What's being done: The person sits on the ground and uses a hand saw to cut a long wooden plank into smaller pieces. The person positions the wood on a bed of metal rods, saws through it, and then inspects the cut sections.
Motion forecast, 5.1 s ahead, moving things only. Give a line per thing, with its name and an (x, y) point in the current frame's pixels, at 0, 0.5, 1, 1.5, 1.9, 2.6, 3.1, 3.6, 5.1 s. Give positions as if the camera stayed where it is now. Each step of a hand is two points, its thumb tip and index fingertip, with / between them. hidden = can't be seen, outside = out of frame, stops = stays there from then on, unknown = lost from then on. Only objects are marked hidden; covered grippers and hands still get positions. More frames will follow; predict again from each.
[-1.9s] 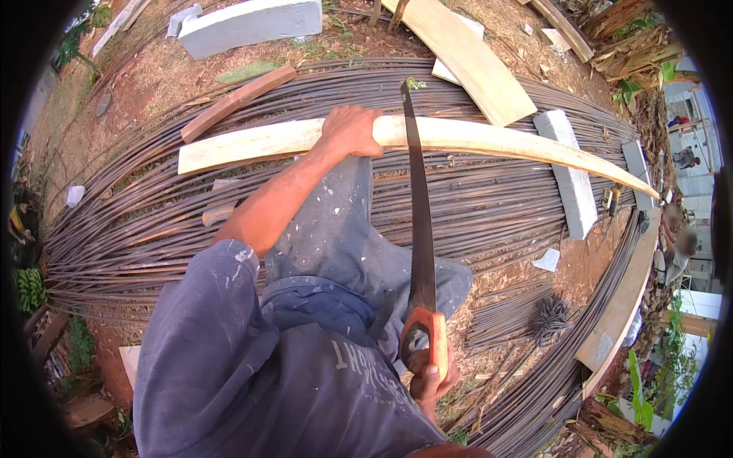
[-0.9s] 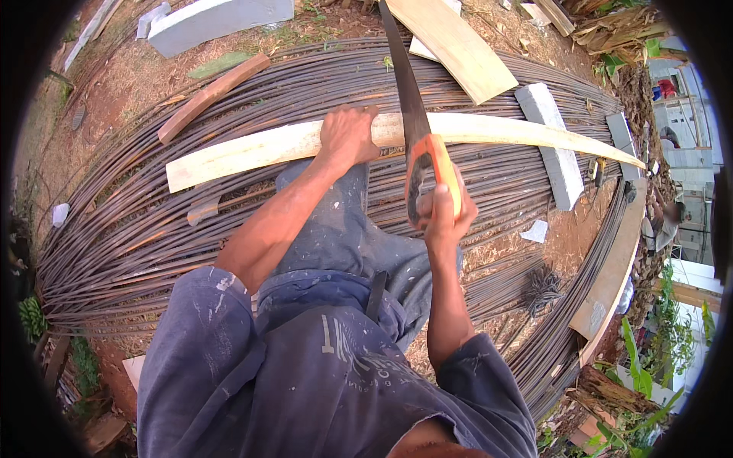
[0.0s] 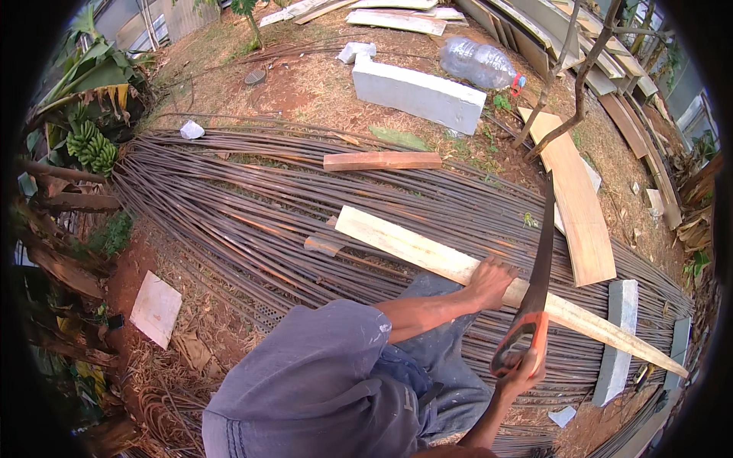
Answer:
hand saw with orange handle: (534, 295) (536, 292) (528, 307) (537, 296) (532, 284) (498, 387) (517, 339) (534, 281) (497, 382)
long wooden plank: (555, 308) (551, 295) (551, 289) (554, 308) (556, 302) (545, 288) (548, 298) (557, 302) (539, 279)
left hand: (494, 290)/(504, 272) (488, 286)/(500, 262) (491, 278)/(499, 256) (491, 287)/(500, 266) (490, 283)/(502, 260) (490, 274)/(502, 255) (491, 275)/(502, 260) (495, 278)/(507, 265) (489, 271)/(487, 257)
right hand: (527, 364)/(512, 371) (538, 341)/(535, 332) (522, 356)/(532, 340) (524, 356)/(512, 354) (501, 341)/(503, 345) (479, 410)/(488, 403) (490, 383)/(499, 374) (508, 337)/(519, 322) (473, 421)/(470, 423)

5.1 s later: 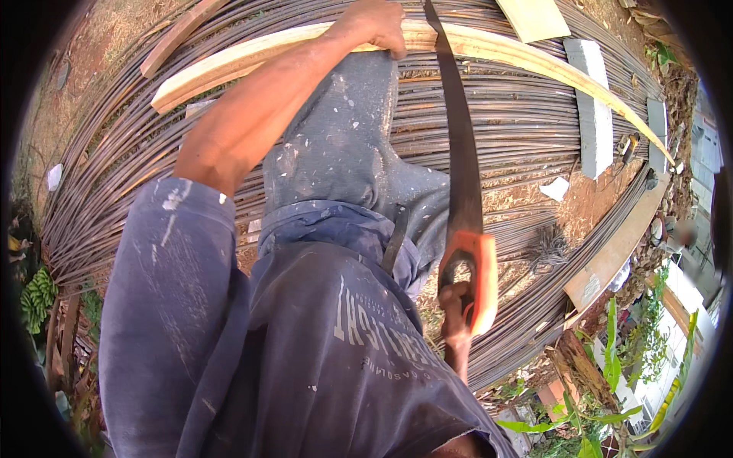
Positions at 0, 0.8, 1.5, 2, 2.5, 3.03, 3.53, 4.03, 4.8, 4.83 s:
hand saw with orange handle: (465, 195) (458, 61) (449, 82) (451, 181) (451, 220) (464, 110) (465, 65) (452, 62) (477, 162) (471, 114)
long wooden plank: (472, 42) (487, 57) (479, 58) (484, 50) (487, 57) (499, 75) (503, 69) (495, 68) (489, 75) (491, 76)
left hand: (390, 50)/(381, 34) (400, 63)/(402, 32) (390, 61)/(398, 34) (393, 59)/(396, 26) (396, 63)/(402, 34) (410, 72)/(415, 49) (411, 68)/(414, 40) (407, 76)/(404, 37) (311, 48)/(269, 68) (313, 47)/(271, 65)
right hand: (453, 255)/(452, 257) (456, 124)/(485, 102) (474, 171)/(482, 147) (463, 249)/(475, 216) (472, 290)/(478, 251) (484, 190)/(485, 164) (477, 156)/(479, 132) (469, 129)/(471, 107) (500, 255)/(497, 219) (510, 200)/(503, 171)

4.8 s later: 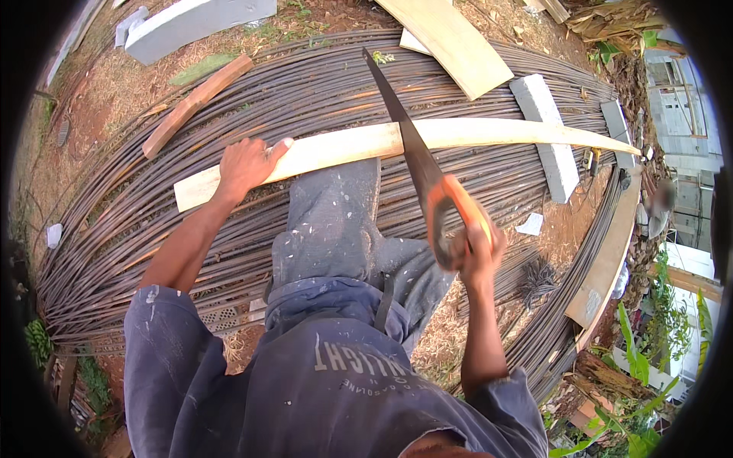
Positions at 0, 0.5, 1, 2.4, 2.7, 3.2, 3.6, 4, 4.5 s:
hand saw with orange handle: (424, 172) (411, 122) (413, 126) (436, 233) (419, 217) (404, 138) (422, 193) (424, 158) (417, 171)
long wooden plank: (438, 133) (442, 126) (444, 128) (438, 126) (424, 121) (431, 122) (435, 127) (448, 131) (432, 121)
left hand: (288, 139)/(255, 158) (289, 137)/(254, 156) (294, 137)/(260, 157) (285, 141)/(250, 162) (277, 138)/(244, 159) (286, 146)/(263, 131) (361, 150)/(362, 126) (370, 159)/(367, 127) (367, 148)/(363, 116)
right hand: (470, 231)/(463, 211) (441, 200)/(439, 182) (450, 182)/(445, 169) (464, 293)/(462, 267) (449, 286)/(448, 260) (426, 200)/(428, 175) (449, 255)/(442, 227) (457, 215)/(445, 194) (438, 228)/(436, 208)

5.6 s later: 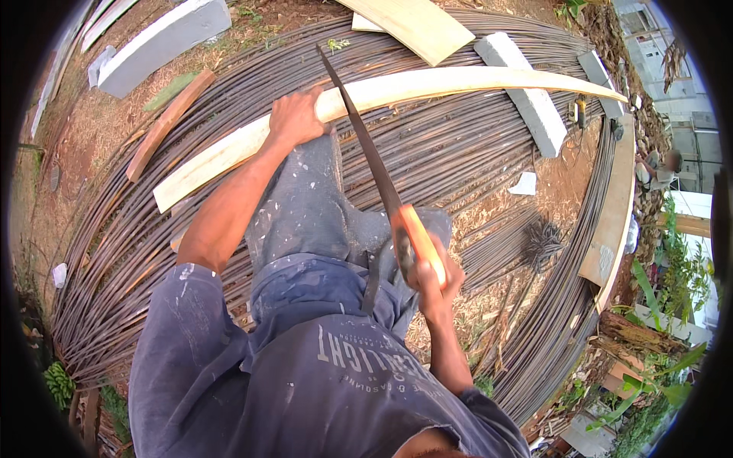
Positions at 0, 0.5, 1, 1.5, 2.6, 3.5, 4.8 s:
hand saw with orange handle: (387, 192) (389, 207) (397, 208) (383, 187) (384, 208) (490, 282) (459, 282)
long wooden plank: (384, 89) (387, 95) (404, 87) (413, 93) (414, 97) (489, 77) (489, 77)
left hand: (329, 128)/(319, 96) (329, 134)/(317, 97) (335, 124)/(322, 91) (339, 131)/(326, 98) (336, 138)/(327, 104) (325, 142)/(306, 101) (319, 140)/(300, 106)
right hand: (426, 257)/(422, 234) (422, 285)/(422, 258) (423, 272)/(422, 246) (420, 246)/(419, 218) (418, 261)/(415, 237) (489, 273)/(493, 268) (412, 239)/(425, 233)

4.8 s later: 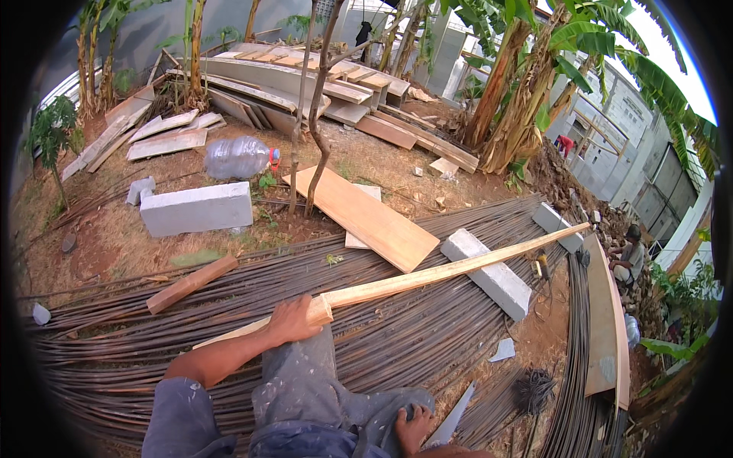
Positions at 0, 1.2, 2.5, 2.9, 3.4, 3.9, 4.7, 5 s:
short wooden plank piece: (261, 329) (259, 322) (264, 313) (264, 314) (263, 313) (265, 326) (373, 343) (373, 375)
left hand: (320, 329)/(307, 303) (325, 339)/(322, 307) (324, 345)/(330, 311) (325, 346)/(331, 310) (323, 344)/(330, 310) (317, 341)/(310, 310) (345, 399)/(359, 405) (343, 421)/(353, 425)
right hand: (401, 412)/(413, 406) (403, 411)/(414, 406) (404, 411)/(413, 406) (405, 411)/(413, 406) (405, 411)/(413, 407) (406, 411)/(414, 407) (388, 364)/(375, 359) (371, 391)/(370, 381)

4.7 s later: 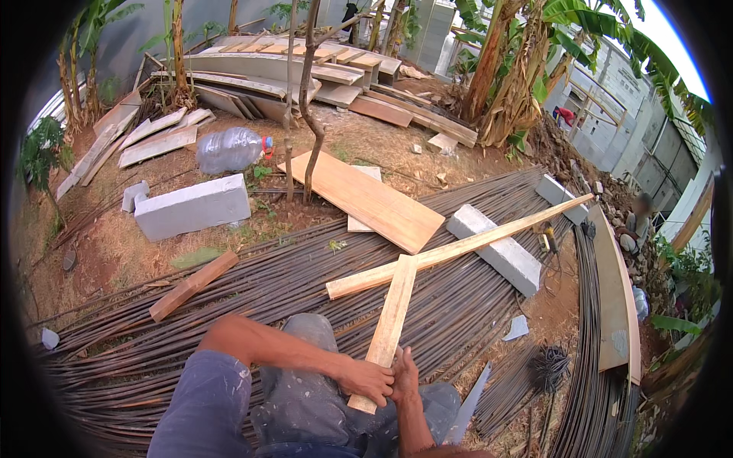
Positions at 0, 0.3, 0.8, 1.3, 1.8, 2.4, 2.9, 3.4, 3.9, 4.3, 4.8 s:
short wooden plank piece: (386, 332) (387, 365) (390, 370) (395, 369) (393, 372) (389, 370) (366, 368) (360, 376) (366, 373) (407, 350) (438, 356)
left hand: (361, 393)/(376, 398) (360, 415)/(371, 419) (361, 412)/(372, 416) (364, 410)/(375, 413) (360, 407)/(373, 413) (364, 411)/(374, 414) (352, 418)/(361, 419) (333, 427)/(361, 427) (358, 381)/(378, 373) (328, 315)/(326, 302) (328, 305)/(332, 277)
right hand: (403, 353)/(388, 348) (387, 381)/(385, 371) (388, 384)/(385, 375) (391, 382)/(390, 373) (389, 382)/(387, 376) (387, 382)/(383, 376) (365, 381)/(360, 373) (355, 388)/(350, 377) (363, 388)/(358, 373) (405, 361)/(407, 351) (425, 362)/(434, 363)

